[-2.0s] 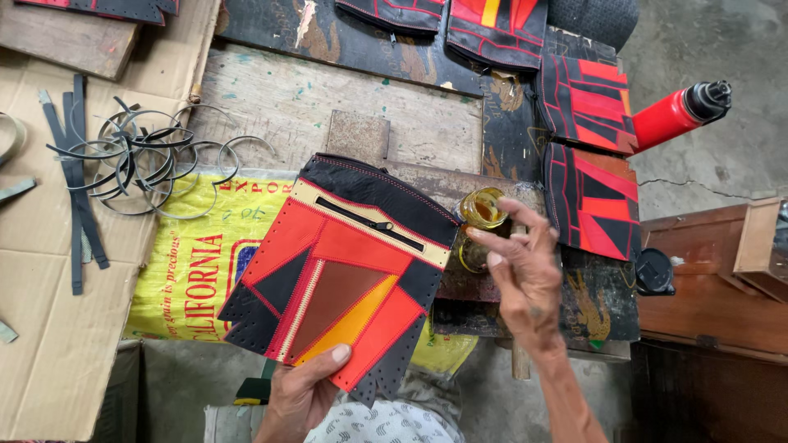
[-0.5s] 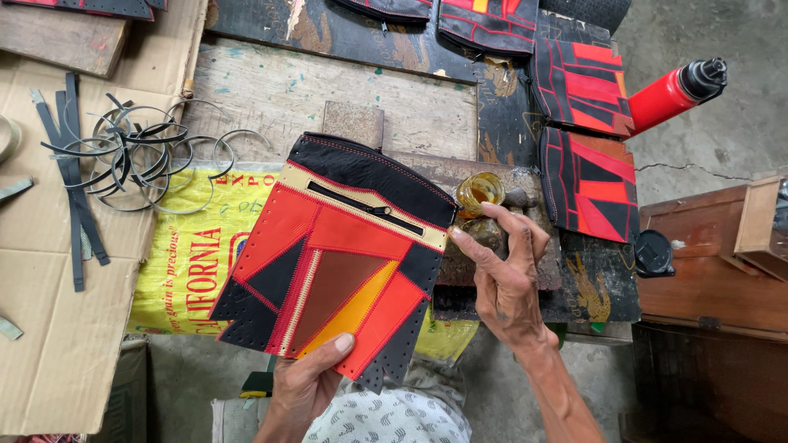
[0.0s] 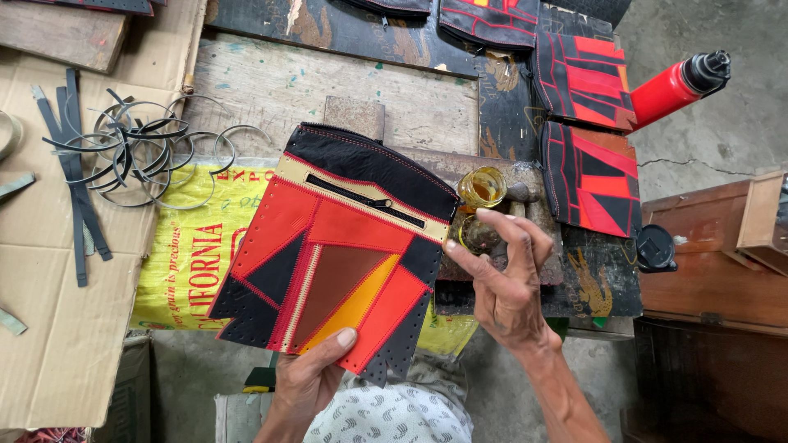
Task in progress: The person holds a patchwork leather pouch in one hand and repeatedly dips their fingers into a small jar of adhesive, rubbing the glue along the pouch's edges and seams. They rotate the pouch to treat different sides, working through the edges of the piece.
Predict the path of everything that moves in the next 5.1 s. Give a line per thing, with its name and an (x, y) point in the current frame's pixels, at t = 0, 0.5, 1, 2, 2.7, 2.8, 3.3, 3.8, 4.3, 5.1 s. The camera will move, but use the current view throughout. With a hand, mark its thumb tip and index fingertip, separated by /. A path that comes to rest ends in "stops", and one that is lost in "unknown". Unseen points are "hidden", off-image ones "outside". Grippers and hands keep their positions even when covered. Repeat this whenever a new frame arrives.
red and black patchwork leather pouch with zipper: (340, 250) (339, 240) (347, 214) (347, 209) (348, 200) (347, 202) (357, 213) (362, 221) (361, 227) (349, 183)
left hand: (341, 335)/(338, 299) (349, 325)/(345, 290) (362, 312)/(359, 280) (362, 308)/(360, 277) (369, 284)/(361, 251) (366, 283)/(361, 250) (364, 304)/(358, 261) (362, 314)/(359, 276) (354, 309)/(355, 263) (366, 254)/(359, 221)
right hand: (485, 257)/(447, 248) (481, 271)/(437, 274) (458, 287)/(449, 245) (463, 296)/(440, 287) (474, 300)/(435, 301) (472, 305)/(437, 314) (489, 271)/(451, 245) (500, 251)/(468, 227) (470, 247)/(495, 180) (448, 310)/(440, 246)

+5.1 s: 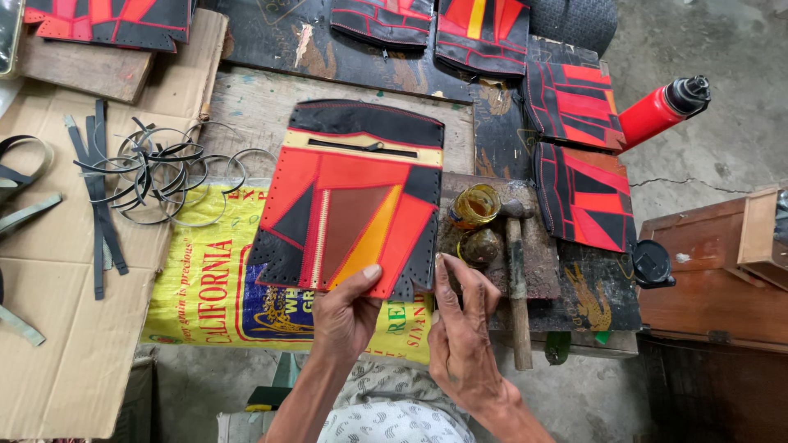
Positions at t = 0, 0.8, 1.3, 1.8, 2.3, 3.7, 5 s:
red and black patchwork leather pouch with zipper: (352, 201) (305, 185) (370, 258) (355, 277) (332, 280) (345, 281) (343, 280)
left hand: (369, 268)/(362, 237) (385, 264)/(377, 240) (372, 390)/(361, 305) (367, 247)/(369, 228) (353, 244)/(353, 226) (361, 241)/(367, 228) (362, 240)/(363, 227)
right hand: (448, 322)/(439, 259) (414, 250)/(448, 199) (444, 240)/(496, 157) (459, 235)/(509, 172) (508, 235)/(481, 218) (454, 232)/(432, 204) (429, 264)/(428, 201)

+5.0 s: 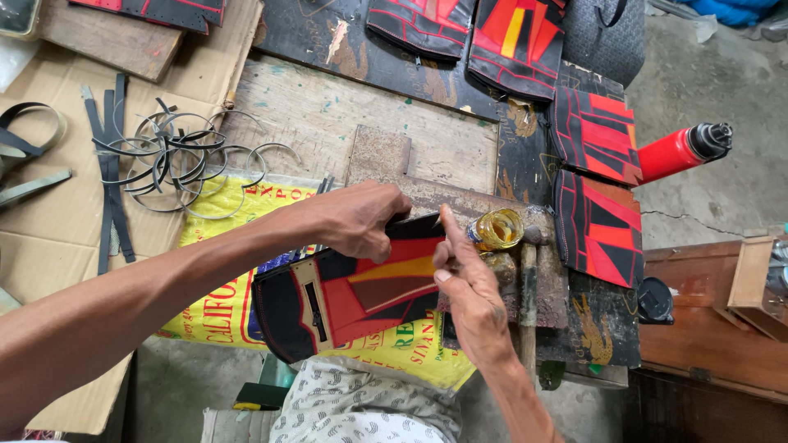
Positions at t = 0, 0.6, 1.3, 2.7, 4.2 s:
red and black patchwork leather pouch with zipper: (352, 288) (352, 286) (349, 284) (362, 332) (362, 326)
left hand: (377, 248)/(378, 235) (373, 249)/(377, 236) (373, 253)/(376, 233) (398, 295)/(435, 290) (398, 292)/(430, 287)
right hand: (442, 281)/(447, 216) (471, 267)/(455, 217) (471, 256)/(448, 213) (518, 279)/(474, 258) (478, 308)/(466, 280)

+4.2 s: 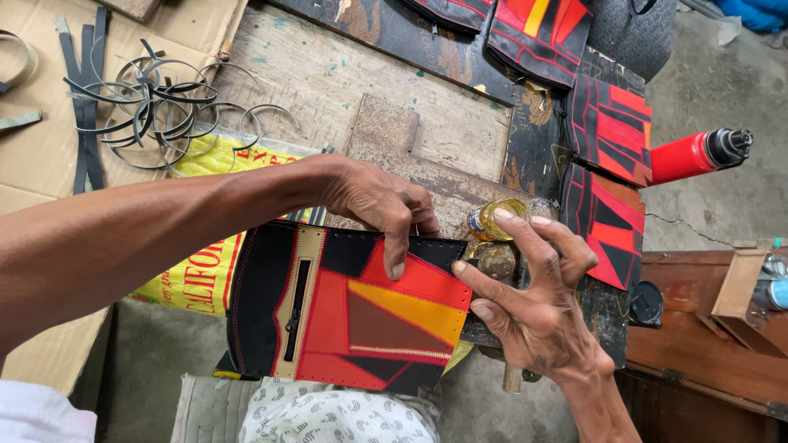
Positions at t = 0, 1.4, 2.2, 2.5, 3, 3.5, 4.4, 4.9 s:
right hand: (472, 300)/(462, 270) (480, 298)/(473, 264) (473, 296)/(462, 265) (482, 284)/(471, 249) (470, 295)/(461, 262) (467, 301)/(458, 268) (469, 307)/(459, 271) (507, 276)/(477, 262)

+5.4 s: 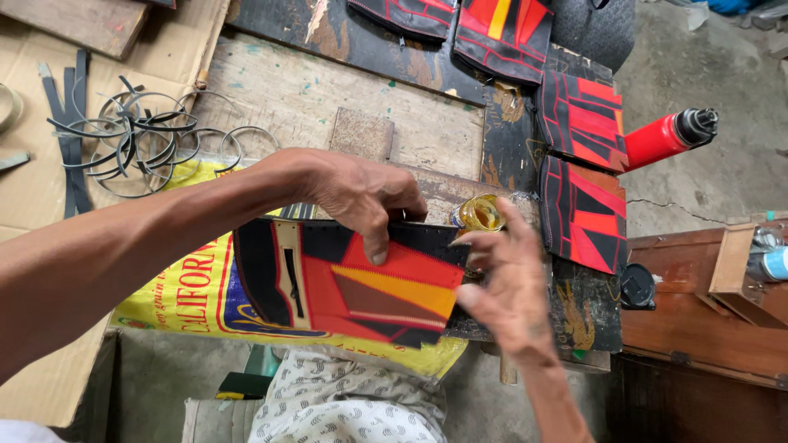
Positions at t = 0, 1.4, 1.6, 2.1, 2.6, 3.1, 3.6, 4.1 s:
red and black patchwork leather pouch with zipper: (347, 279) (334, 249) (309, 251) (314, 256) (322, 246) (341, 248) (345, 254) (347, 252)
left hand: (369, 262)/(391, 248) (354, 314)/(344, 285) (328, 315)/(316, 285) (329, 312)/(321, 281) (338, 303)/(324, 272) (350, 301)/(343, 270) (358, 303)/(352, 275) (359, 299)/(361, 280)
right hand: (463, 291)/(502, 202) (457, 246)/(495, 189) (522, 242)/(494, 219) (519, 238)/(493, 229) (512, 231)/(485, 230) (445, 244)/(484, 198) (432, 243)/(453, 209) (437, 239)/(454, 204)

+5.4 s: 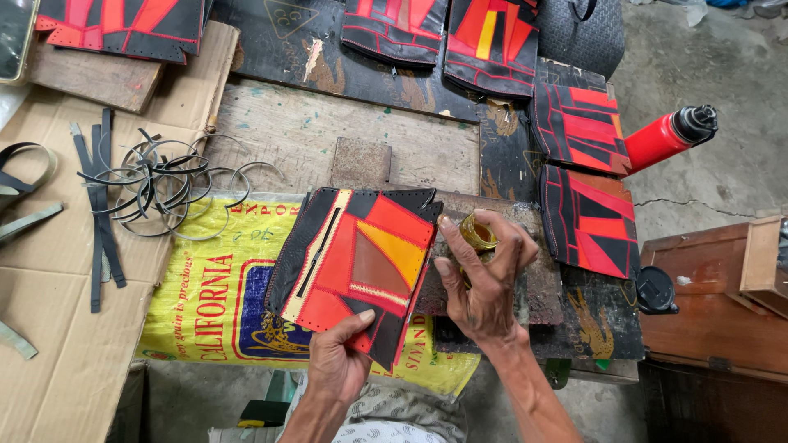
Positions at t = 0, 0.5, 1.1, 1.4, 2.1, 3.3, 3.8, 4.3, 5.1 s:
red and black patchwork leather pouch with zipper: (355, 271) (355, 272) (346, 266) (349, 265) (349, 262) (355, 257) (355, 258) (357, 259) (353, 252)
left hand: (364, 314)/(360, 287) (365, 315)/(360, 287) (357, 312)/(351, 284) (359, 312)/(354, 282) (361, 307)/(355, 282) (366, 302)/(366, 282) stops
right hand: (438, 261)/(445, 225) (437, 262)/(442, 221) (520, 251)/(489, 236) (515, 245)/(484, 234) (522, 245)/(495, 244) (443, 280)/(434, 237) (461, 282)/(430, 257) (461, 271)/(438, 244) (456, 288)/(425, 274)

